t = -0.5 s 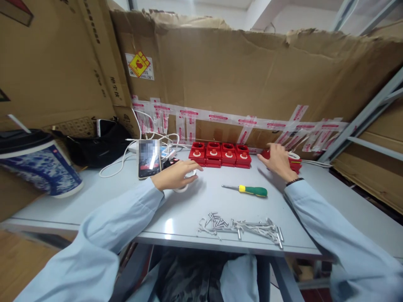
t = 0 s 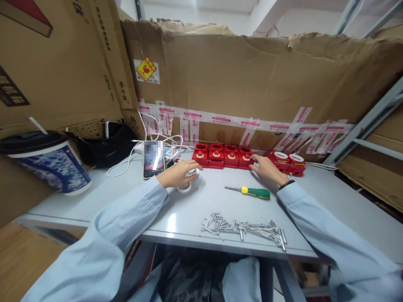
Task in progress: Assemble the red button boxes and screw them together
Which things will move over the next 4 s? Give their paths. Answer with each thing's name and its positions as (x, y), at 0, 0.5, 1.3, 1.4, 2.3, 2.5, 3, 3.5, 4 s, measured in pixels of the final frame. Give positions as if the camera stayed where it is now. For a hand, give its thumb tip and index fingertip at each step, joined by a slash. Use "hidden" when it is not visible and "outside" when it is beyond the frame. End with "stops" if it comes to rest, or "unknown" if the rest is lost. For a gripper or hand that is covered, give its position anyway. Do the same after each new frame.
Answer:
red button box cover: (246, 155) (247, 156) (246, 171) (246, 171) (229, 176) (221, 182) (217, 185) stops
red button box base: (246, 167) (247, 168) (244, 182) (243, 182) (229, 186) (222, 193) (219, 198) stops
green and yellow screwdriver: (251, 191) (251, 191) (251, 191) (251, 191) (267, 195) (265, 192) (256, 188) (251, 185) hidden
left hand: (199, 175)/(203, 172) (200, 176)/(204, 173) (208, 182)/(213, 178) (215, 181)/(219, 177) (231, 189)/(232, 167) (216, 194)/(227, 171) (214, 198)/(224, 173) (216, 200)/(224, 175) (217, 201)/(226, 175)
right hand: (251, 165)/(250, 159) (245, 161)/(248, 148) (251, 184)/(249, 168) (254, 190)/(254, 178) (276, 199)/(270, 195) (274, 197)/(268, 192) (258, 193)/(253, 188) (247, 190)/(244, 184) (232, 205)/(224, 176)

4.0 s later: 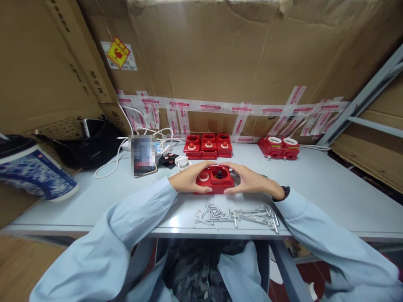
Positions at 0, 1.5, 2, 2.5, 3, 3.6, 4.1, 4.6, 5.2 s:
red button box cover: (212, 176) (230, 155) (235, 157) (243, 153) (237, 148) (235, 159) (235, 160) (236, 162) (234, 165)
white plastic ring: hidden hidden hidden (182, 159) (201, 146) (224, 154) (225, 156) (225, 161) (225, 160)
left hand: (211, 191)/(219, 165) (209, 193)/(213, 157) (209, 179)/(214, 155) (187, 159)/(184, 160) (202, 150)/(198, 151) (227, 165)/(222, 159) (225, 168)/(227, 144) (224, 176)/(232, 151) (224, 170)/(228, 150)
right hand: (226, 193)/(217, 166) (234, 167)/(238, 148) (234, 166)/(242, 148) (242, 159)/(251, 143) (233, 163)/(242, 134) (228, 178)/(240, 146) (228, 178)/(239, 146) (231, 177)/(239, 144) (235, 171)/(235, 146)

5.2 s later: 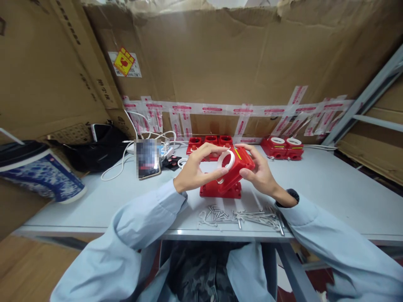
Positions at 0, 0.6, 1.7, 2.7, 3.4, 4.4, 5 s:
red button box cover: (237, 166) (234, 168) (233, 168) (234, 173) (236, 177) (250, 186) (254, 152)
white plastic ring: (227, 161) (224, 163) (223, 165) (225, 165) (226, 169) (234, 178) (244, 164)
left hand: (226, 171)/(230, 150) (226, 170)/(228, 147) (224, 172)/(228, 156) (227, 177)/(229, 155) (228, 182)/(232, 154) (229, 183)/(242, 171) (181, 183)/(182, 174)
right hand: (237, 171)/(237, 147) (234, 176)/(235, 149) (231, 176)/(234, 149) (237, 170)/(234, 150) (239, 164)/(232, 154) (242, 153)/(228, 170) (245, 156)/(261, 143)

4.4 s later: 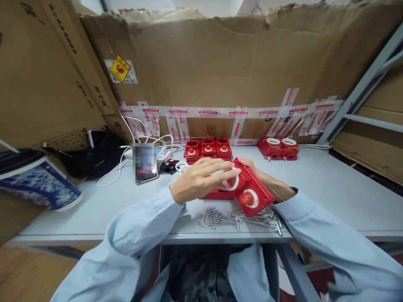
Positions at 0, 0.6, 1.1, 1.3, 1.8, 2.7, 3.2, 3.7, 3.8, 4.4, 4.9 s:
red button box cover: (247, 187) (250, 153) (243, 164) stops
white plastic ring: (231, 180) (241, 165) (246, 159) (247, 158) (247, 160) (249, 159) stops
black plastic insert: hidden hidden hidden (171, 166) (167, 165) (169, 159) (221, 174) (224, 178) stops
left hand: (226, 185)/(238, 172) (179, 187)/(180, 177) (168, 182)/(168, 174) (167, 166)/(166, 161) (164, 170)/(166, 162) (171, 164)/(174, 156) (221, 177)/(229, 173) (225, 181)/(231, 176) stops
right hand: (238, 154)/(225, 172) (242, 158)/(257, 144) (243, 172)/(255, 165) (243, 171)/(255, 165) (243, 171)/(255, 166) (242, 165)/(251, 154) (229, 189)/(224, 174) (228, 187)/(225, 176) stops

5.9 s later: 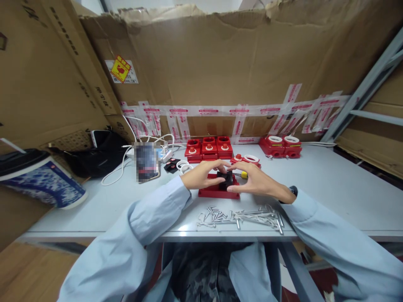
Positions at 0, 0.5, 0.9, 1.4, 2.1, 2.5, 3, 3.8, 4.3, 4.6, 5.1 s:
round translucent disc: hidden hidden hidden (158, 180) (223, 174) stops
left hand: (225, 180)/(232, 168) (216, 168)/(223, 162) (173, 166)/(174, 163) (167, 187)/(164, 181) (226, 179)/(227, 169) (228, 183)/(228, 171) (228, 183)/(228, 172) (225, 178)/(227, 167) (178, 167)/(179, 163) (178, 173)/(179, 167) (189, 175)/(189, 165)
right hand: (229, 188)/(226, 171) (230, 188)/(226, 168) (232, 174)/(231, 163) (233, 171)/(232, 163) (237, 165)/(236, 159) (236, 165)/(235, 160) (235, 167)/(234, 161) (236, 166)/(235, 160) (250, 163)/(251, 155) (251, 165)/(255, 156) (250, 165)/(254, 157)

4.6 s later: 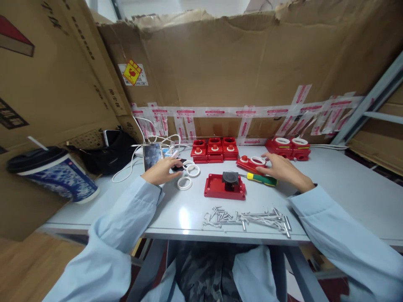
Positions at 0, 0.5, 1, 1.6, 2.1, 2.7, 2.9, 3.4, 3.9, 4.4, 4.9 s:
red button box cover: (252, 164) (253, 164) (255, 158) (228, 171) (226, 178) (226, 179) (226, 180) stops
red button box base: (225, 188) (225, 188) (225, 188) (225, 188) (225, 188) (224, 194) stops
white plastic ring: (258, 160) (259, 162) (261, 155) (235, 167) (233, 174) (232, 175) stops
left hand: (185, 172)/(185, 166) (194, 175)/(195, 165) (194, 175)/(196, 165) (225, 184)/(229, 157) (226, 190)/(230, 166) (226, 191)/(230, 169) (226, 192)/(230, 170) (224, 195)/(229, 171) (222, 196)/(229, 171) (231, 199)/(236, 168) (231, 198)/(230, 177)
right hand: (257, 167)/(261, 157) (256, 167)/(260, 159) (257, 162)/(260, 151) (236, 178)/(234, 162) (234, 188)/(229, 174) (236, 188)/(230, 180) (236, 188)/(230, 180) (235, 189)/(233, 182) (236, 191)/(230, 182) (235, 192)/(228, 181) (239, 190)/(233, 169)

